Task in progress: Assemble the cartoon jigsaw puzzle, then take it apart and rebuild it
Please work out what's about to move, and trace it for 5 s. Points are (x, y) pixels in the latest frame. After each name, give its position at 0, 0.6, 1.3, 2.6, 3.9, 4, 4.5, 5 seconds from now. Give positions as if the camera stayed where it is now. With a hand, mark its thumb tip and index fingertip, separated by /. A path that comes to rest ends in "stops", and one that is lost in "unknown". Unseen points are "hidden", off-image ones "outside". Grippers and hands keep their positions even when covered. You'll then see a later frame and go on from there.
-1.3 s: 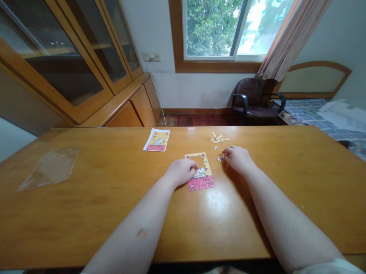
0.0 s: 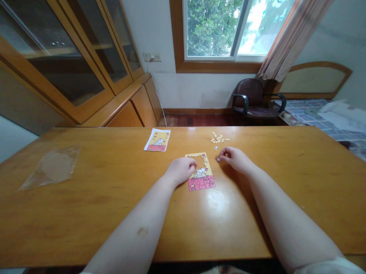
small white patterned jigsaw piece: (218, 159) (202, 169) (195, 172) (194, 170) (194, 170) hidden hidden hidden
left hand: (191, 167)/(197, 168) (193, 167)/(197, 167) (197, 176)/(196, 174) (193, 171)/(193, 168) (193, 170)/(193, 168) stops
right hand: (221, 157)/(221, 158) (207, 171)/(203, 170) (206, 169)/(205, 171) (205, 170)/(204, 171) (205, 169)/(205, 171) (206, 169)/(205, 171) (206, 167)/(205, 169) (220, 152)/(218, 147)

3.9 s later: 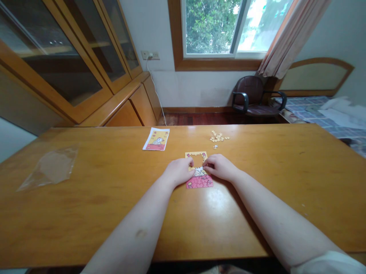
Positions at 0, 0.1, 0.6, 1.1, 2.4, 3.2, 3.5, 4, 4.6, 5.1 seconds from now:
small white and yellow jigsaw piece: (216, 147) (216, 147) (216, 147) (216, 147) (213, 154) (212, 154) (213, 156) (213, 157) (212, 158) (212, 161)
right hand: (205, 168)/(204, 169) (205, 168)/(204, 170) (205, 166)/(205, 168) (220, 151)/(217, 146) (215, 155)/(216, 156) (214, 155)/(216, 156) (216, 158)/(216, 159) (214, 158)/(217, 160) (215, 160)/(215, 161) (214, 162)/(214, 162)

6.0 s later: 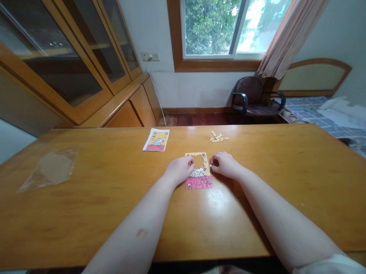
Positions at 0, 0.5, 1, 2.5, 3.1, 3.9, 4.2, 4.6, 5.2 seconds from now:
small white and yellow jigsaw piece: (211, 165) (212, 166) (213, 167) (212, 171) (208, 168) (203, 170) (201, 170) stops
left hand: (193, 165)/(193, 166) (193, 165)/(193, 166) (193, 166)/(193, 167) (193, 165)/(193, 167) (194, 166)/(195, 166) (199, 171)/(200, 168) (198, 169)/(198, 168) stops
right hand: (213, 167)/(213, 165) (215, 168)/(213, 168) (216, 169)/(217, 169) (216, 173)/(214, 172) (211, 169)/(210, 169) (208, 174)/(209, 177) (207, 172)/(207, 175) stops

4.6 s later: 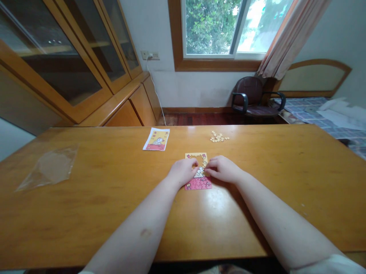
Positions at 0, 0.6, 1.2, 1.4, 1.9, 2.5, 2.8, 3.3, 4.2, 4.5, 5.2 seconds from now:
small patterned jigsaw piece: hidden hidden hidden hidden hidden (221, 162) (220, 162) (215, 167) (213, 172) (214, 174) (206, 170)
right hand: (206, 171)/(206, 173) (207, 170)/(205, 172) (208, 170)/(205, 172) (208, 169)/(205, 171) (208, 169)/(205, 171) (226, 158)/(225, 159) (222, 163)/(220, 161) (218, 168)/(216, 168) (219, 175)/(214, 173) (217, 176)/(215, 175) (211, 171)/(207, 171)

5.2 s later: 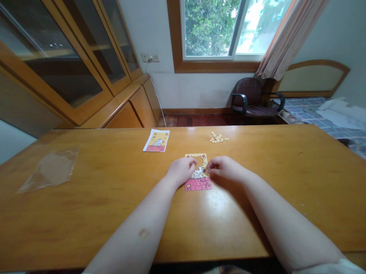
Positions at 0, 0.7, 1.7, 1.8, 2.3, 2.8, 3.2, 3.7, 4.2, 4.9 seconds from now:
small patterned jigsaw piece: (206, 170) (203, 167) (198, 168) stops
left hand: (193, 165)/(197, 165) (203, 173)/(204, 168) (197, 169)/(198, 166) (197, 170)/(198, 166) (195, 166)/(196, 166) (196, 168)/(196, 166) (196, 168)/(197, 166) (195, 168)/(197, 167) (195, 168)/(196, 168) (192, 162)/(192, 164)
right hand: (211, 171)/(207, 171) (207, 161)/(206, 162) (206, 164)/(207, 163) (206, 164)/(207, 163) (206, 164)/(207, 163) (206, 164)/(207, 163) (206, 164)/(206, 163) (208, 161)/(208, 162) (210, 163)/(208, 164) (210, 145)/(221, 136)

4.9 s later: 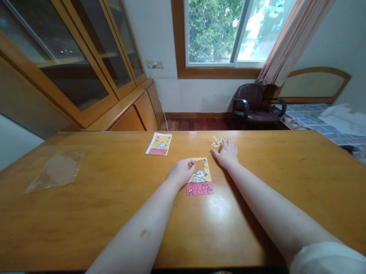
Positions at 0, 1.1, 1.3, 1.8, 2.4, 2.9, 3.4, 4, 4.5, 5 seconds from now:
pile of yellow jigsaw pieces: (218, 143) (217, 157) (218, 158) (217, 157) (221, 158) stops
small yellow jigsaw piece: hidden hidden hidden (218, 160) (205, 172) (205, 174) (203, 174) (200, 173) (195, 172) (193, 172)
left hand: (193, 166)/(194, 168) (193, 164)/(193, 167) (192, 164)/(193, 165) (192, 164)/(192, 165) (191, 163)/(192, 165) (192, 164)/(192, 165) (186, 162)/(186, 162) (198, 176)/(199, 172) (195, 174)/(195, 172) (193, 174)/(192, 173)
right hand: (212, 149)/(223, 141) (222, 152)/(219, 146) (222, 156)/(220, 154) (218, 161)/(218, 160) (206, 174)/(204, 176) (207, 177)/(206, 178) (204, 177)/(205, 177) (204, 178)/(202, 179) (202, 181)/(199, 177) (204, 181)/(200, 175)

